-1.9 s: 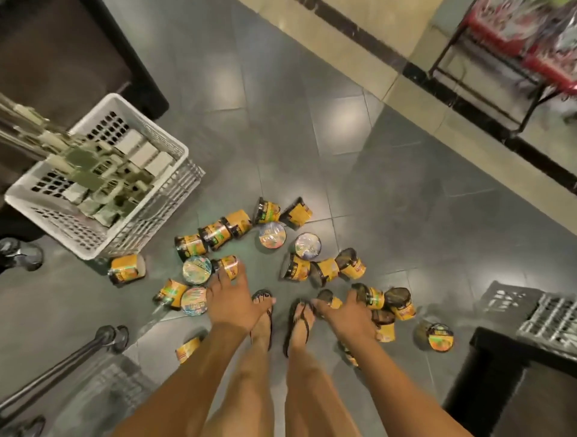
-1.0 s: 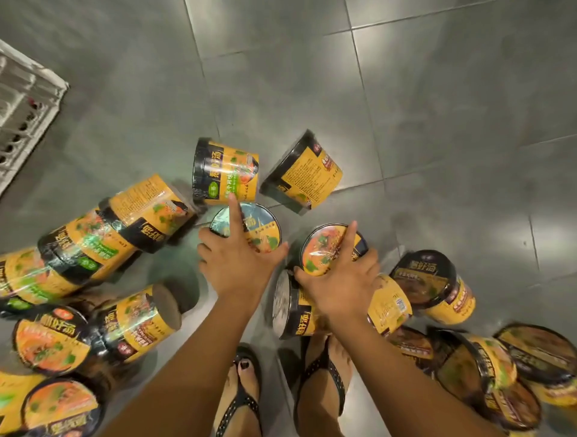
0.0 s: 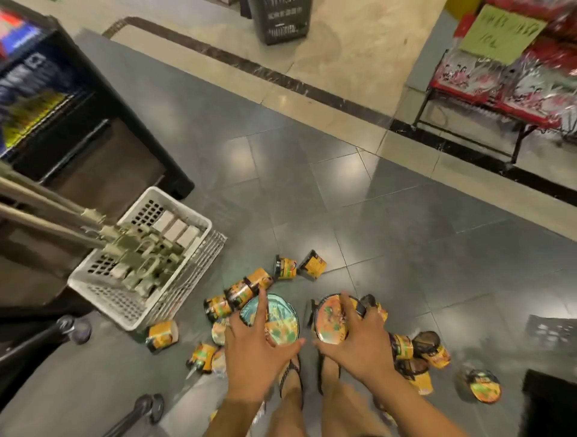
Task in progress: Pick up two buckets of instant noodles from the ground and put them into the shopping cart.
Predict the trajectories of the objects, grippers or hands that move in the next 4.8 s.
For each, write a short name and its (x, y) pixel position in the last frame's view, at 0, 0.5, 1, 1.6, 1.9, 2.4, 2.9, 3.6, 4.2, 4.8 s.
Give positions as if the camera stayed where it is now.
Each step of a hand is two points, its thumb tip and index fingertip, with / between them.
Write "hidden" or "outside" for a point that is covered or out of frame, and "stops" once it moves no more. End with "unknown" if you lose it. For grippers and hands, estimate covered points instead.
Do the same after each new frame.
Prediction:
yellow instant noodle bucket with black lid: (270, 321) outside outside hidden hidden hidden outside outside outside outside
yellow instant noodle bucket with black lid: (337, 319) outside outside outside hidden hidden outside outside outside outside
left hand: (306, 338)/(258, 287) outside outside unknown
right hand: (313, 337)/(345, 287) outside/(361, 369) outside outside unknown

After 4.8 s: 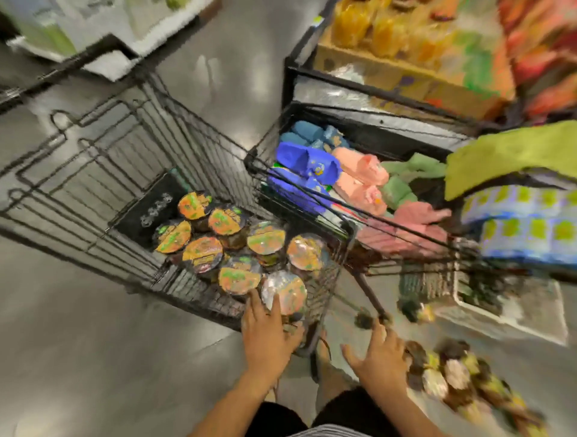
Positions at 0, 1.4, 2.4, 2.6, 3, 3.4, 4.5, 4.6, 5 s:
left hand: (303, 321)/(275, 287) outside outside outside outside outside outside outside outside
right hand: (341, 340)/(377, 316) outside outside outside outside outside outside outside outside

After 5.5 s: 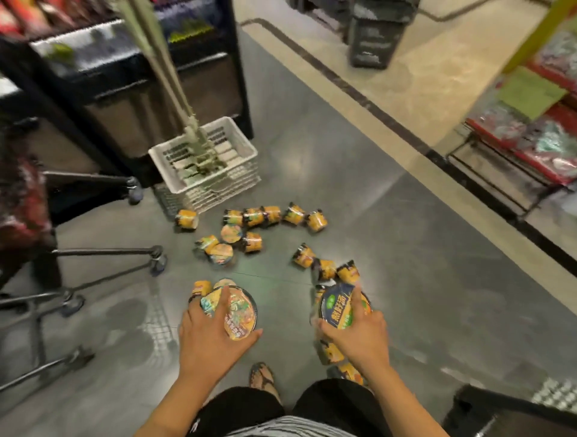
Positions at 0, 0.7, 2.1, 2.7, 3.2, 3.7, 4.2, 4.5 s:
yellow noodle bucket with red label: (229, 312) (94, 300) outside outside outside outside outside outside
yellow noodle bucket with green label: (343, 306) (195, 254) outside outside outside outside outside outside
left hand: (261, 327)/(223, 287) (129, 295)/(79, 284) outside outside outside outside outside outside
right hand: (318, 317)/(361, 282) (169, 276)/(201, 227) outside outside outside outside outside outside

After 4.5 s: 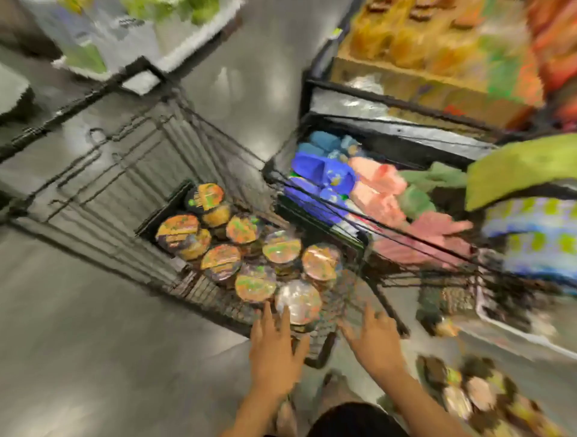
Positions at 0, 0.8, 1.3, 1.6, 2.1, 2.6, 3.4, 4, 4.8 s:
left hand: (308, 333)/(287, 307) outside outside outside outside outside outside outside outside
right hand: (339, 321)/(366, 300) outside outside outside outside outside outside outside outside

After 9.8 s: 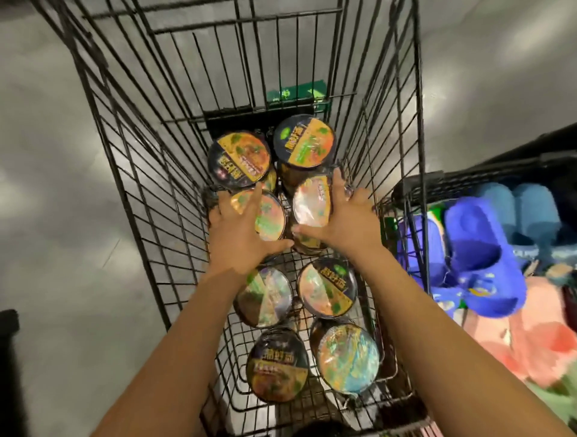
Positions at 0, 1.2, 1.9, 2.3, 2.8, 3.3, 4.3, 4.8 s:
yellow noodle bucket with green label: (257, 216) (213, 328) hidden hidden hidden hidden hidden hidden
yellow noodle bucket with red label: (316, 203) (290, 318) hidden hidden hidden hidden hidden hidden
left hand: (291, 240)/(254, 182) outside outside outside outside outside outside outside
right hand: (293, 228)/(340, 167) outside outside outside outside outside outside outside

